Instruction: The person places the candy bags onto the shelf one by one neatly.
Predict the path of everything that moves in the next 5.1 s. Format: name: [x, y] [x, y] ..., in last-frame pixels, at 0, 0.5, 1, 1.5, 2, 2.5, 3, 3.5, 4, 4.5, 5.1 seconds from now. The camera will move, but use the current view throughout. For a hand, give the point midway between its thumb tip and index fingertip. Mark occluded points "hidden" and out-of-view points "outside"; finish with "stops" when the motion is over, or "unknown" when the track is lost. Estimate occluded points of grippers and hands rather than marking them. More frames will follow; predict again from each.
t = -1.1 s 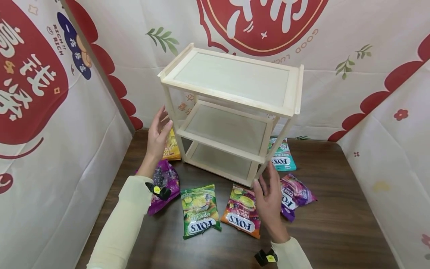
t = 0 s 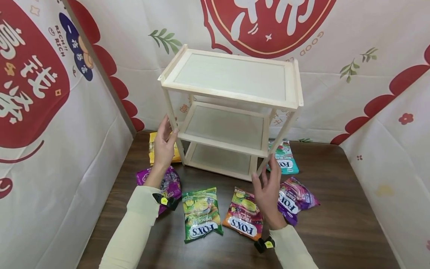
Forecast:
left hand: [180, 121] [180, 120] [178, 119] [178, 119] [178, 119] [175, 142] [165, 167] [166, 171] [167, 172] [167, 173] [154, 184]
right hand: [270, 164] [269, 155] unknown

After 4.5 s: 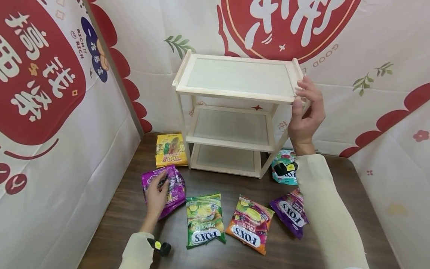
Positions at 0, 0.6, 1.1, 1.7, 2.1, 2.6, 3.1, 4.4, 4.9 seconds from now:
left hand: [173, 176] [161, 186] [171, 189] [185, 198] [194, 200] [202, 207] [207, 204] [224, 222] [226, 222]

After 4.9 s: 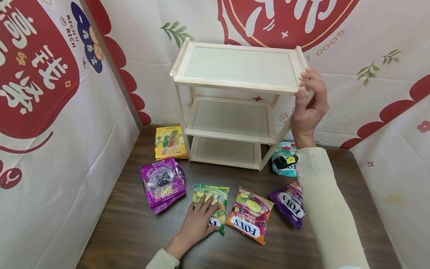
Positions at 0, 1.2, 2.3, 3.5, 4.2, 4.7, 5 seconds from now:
green Fox's candy bag: [209, 209] [213, 195] [213, 195] [216, 194] [220, 193] [222, 188] [221, 184]
left hand: [227, 215] [229, 197] [214, 187] [212, 184] [216, 184] [218, 179] [217, 177]

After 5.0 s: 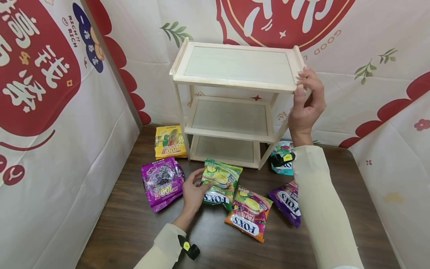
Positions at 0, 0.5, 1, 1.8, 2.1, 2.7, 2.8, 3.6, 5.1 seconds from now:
green Fox's candy bag: [220, 182] [221, 178] [220, 170] [215, 154] [214, 148] [208, 130] [208, 126] [206, 90] [213, 22]
left hand: [216, 175] [215, 171] [212, 164] [203, 147] [199, 140] [192, 123] [190, 119] [186, 79] [197, 4]

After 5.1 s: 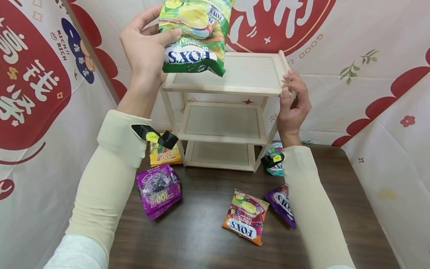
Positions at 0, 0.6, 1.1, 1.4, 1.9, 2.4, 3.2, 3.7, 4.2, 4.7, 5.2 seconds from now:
green Fox's candy bag: [196, 31] [197, 33] [198, 47] [201, 54] [201, 57] [200, 61] [210, 68] [211, 68] [203, 66] [200, 64] [198, 64]
left hand: [179, 16] [184, 17] [186, 32] [191, 38] [191, 41] [185, 38] [220, 31] [230, 71] [219, 72] [213, 70] [211, 69]

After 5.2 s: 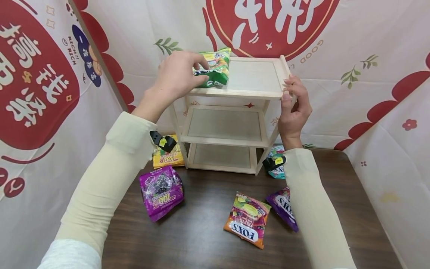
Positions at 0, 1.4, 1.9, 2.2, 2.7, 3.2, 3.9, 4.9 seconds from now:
left hand: [214, 73] [229, 85] [233, 82] [230, 82] [209, 112] [197, 152] [191, 175] [183, 190]

